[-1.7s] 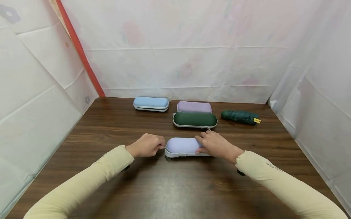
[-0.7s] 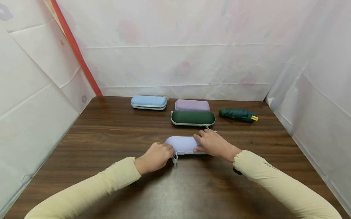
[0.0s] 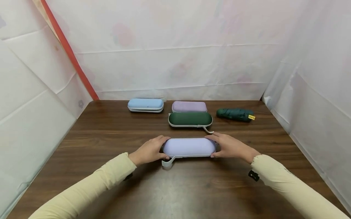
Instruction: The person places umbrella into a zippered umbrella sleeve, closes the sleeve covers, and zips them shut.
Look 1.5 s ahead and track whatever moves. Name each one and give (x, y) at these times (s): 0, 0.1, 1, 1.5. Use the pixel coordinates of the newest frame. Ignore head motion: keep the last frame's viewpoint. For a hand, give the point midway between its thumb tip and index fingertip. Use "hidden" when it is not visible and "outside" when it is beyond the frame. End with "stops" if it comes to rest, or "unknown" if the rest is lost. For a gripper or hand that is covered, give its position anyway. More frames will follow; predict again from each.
lavender rounded umbrella case: (189, 147) (189, 147) (190, 133) (190, 133)
left hand: (165, 149) (165, 148) (168, 134) (168, 133)
right hand: (203, 147) (204, 147) (203, 133) (204, 133)

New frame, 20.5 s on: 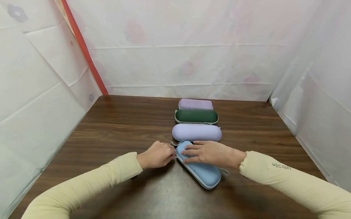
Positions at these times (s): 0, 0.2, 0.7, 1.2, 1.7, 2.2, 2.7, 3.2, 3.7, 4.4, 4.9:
left hand: (168, 158) (169, 157) (172, 159) (177, 161) (177, 161) (173, 160) (164, 160) (165, 161) (165, 164) (172, 171) (171, 168)
right hand: (189, 161) (190, 160) (191, 163) (193, 167) (194, 166) (195, 162) (199, 161) (199, 162) (199, 161) (199, 161) (201, 159)

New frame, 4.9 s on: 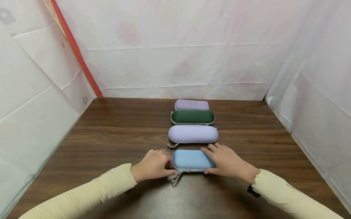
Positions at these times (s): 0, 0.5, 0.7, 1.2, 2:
light blue umbrella case: (197, 161) (198, 160) (198, 160) (197, 159) (194, 152)
left hand: (169, 171) (172, 160) (173, 160) (172, 159) (169, 153)
right hand: (198, 161) (208, 161) (208, 161) (206, 158) (203, 152)

